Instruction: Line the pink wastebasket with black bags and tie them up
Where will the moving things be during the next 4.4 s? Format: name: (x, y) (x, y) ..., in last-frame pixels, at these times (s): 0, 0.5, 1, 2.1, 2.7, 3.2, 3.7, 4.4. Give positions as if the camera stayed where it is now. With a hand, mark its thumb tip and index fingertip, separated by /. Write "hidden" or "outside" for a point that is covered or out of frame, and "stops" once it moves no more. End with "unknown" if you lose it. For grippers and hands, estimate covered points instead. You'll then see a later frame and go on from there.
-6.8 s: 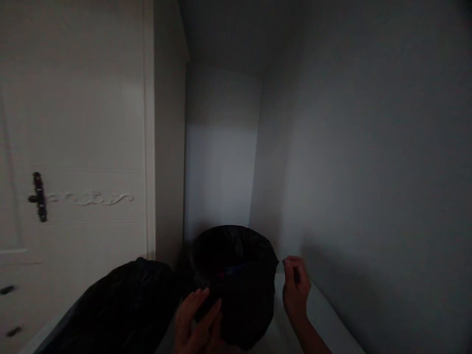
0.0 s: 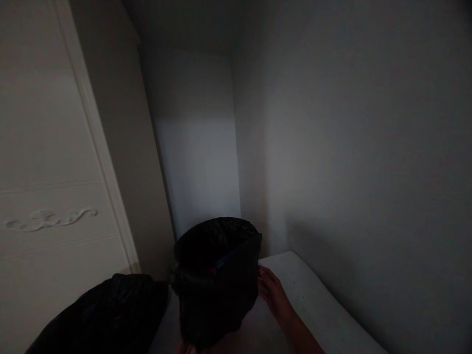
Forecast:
black bag with trash inside: (218, 275) (217, 257) (216, 253) (219, 250) (225, 256) (227, 264) (230, 279) (208, 259)
right hand: (260, 269)/(254, 267) (280, 263)/(271, 255) (245, 285)/(253, 256) (247, 220)/(242, 219) (219, 225)/(218, 225) (257, 230)/(255, 235) unknown

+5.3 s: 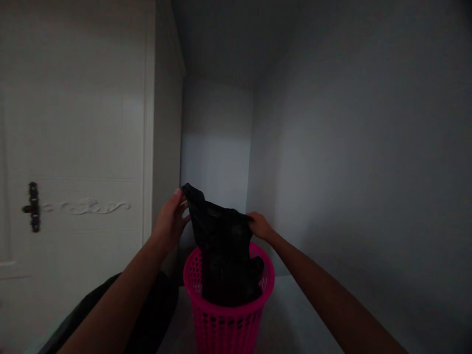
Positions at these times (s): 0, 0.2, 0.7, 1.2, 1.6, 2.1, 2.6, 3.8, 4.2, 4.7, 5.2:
black bag with trash inside: (226, 256) (226, 252) (227, 263) (228, 263) (217, 257) (215, 269) (219, 270) (231, 265) (234, 266) stops
left hand: (183, 190)/(189, 194) (200, 207)/(190, 198) (213, 230)/(216, 228) (234, 297)/(215, 228) (201, 229)/(210, 230) (200, 239)/(204, 232) (195, 219)/(195, 225) (208, 203)/(212, 211) unknown
right hand: (245, 223)/(244, 225) (246, 207)/(241, 210) (248, 238)/(241, 214) (239, 246)/(236, 243) (219, 266)/(224, 212) (211, 270)/(206, 248) (237, 229)/(239, 231) (225, 208)/(226, 217) (229, 203)/(223, 217) (219, 208)/(219, 212) (224, 241)/(220, 231)

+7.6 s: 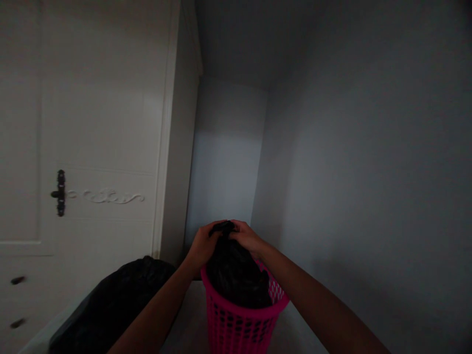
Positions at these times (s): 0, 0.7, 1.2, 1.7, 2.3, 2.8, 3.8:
black bag with trash inside: (237, 272) (235, 274) (237, 277) (240, 284) (293, 221) (320, 283) (312, 324)
left hand: (223, 230)/(229, 224) (225, 225)/(226, 230) (203, 221)/(204, 226) (207, 266)/(201, 248) (238, 313)/(242, 305) (207, 309)/(196, 283) unknown
right hand: (227, 239)/(220, 228) (226, 240)/(223, 229) (255, 272)/(260, 276) (224, 272)/(228, 266) (295, 190)/(293, 188) (325, 256)/(320, 246) (280, 350)/(275, 331)

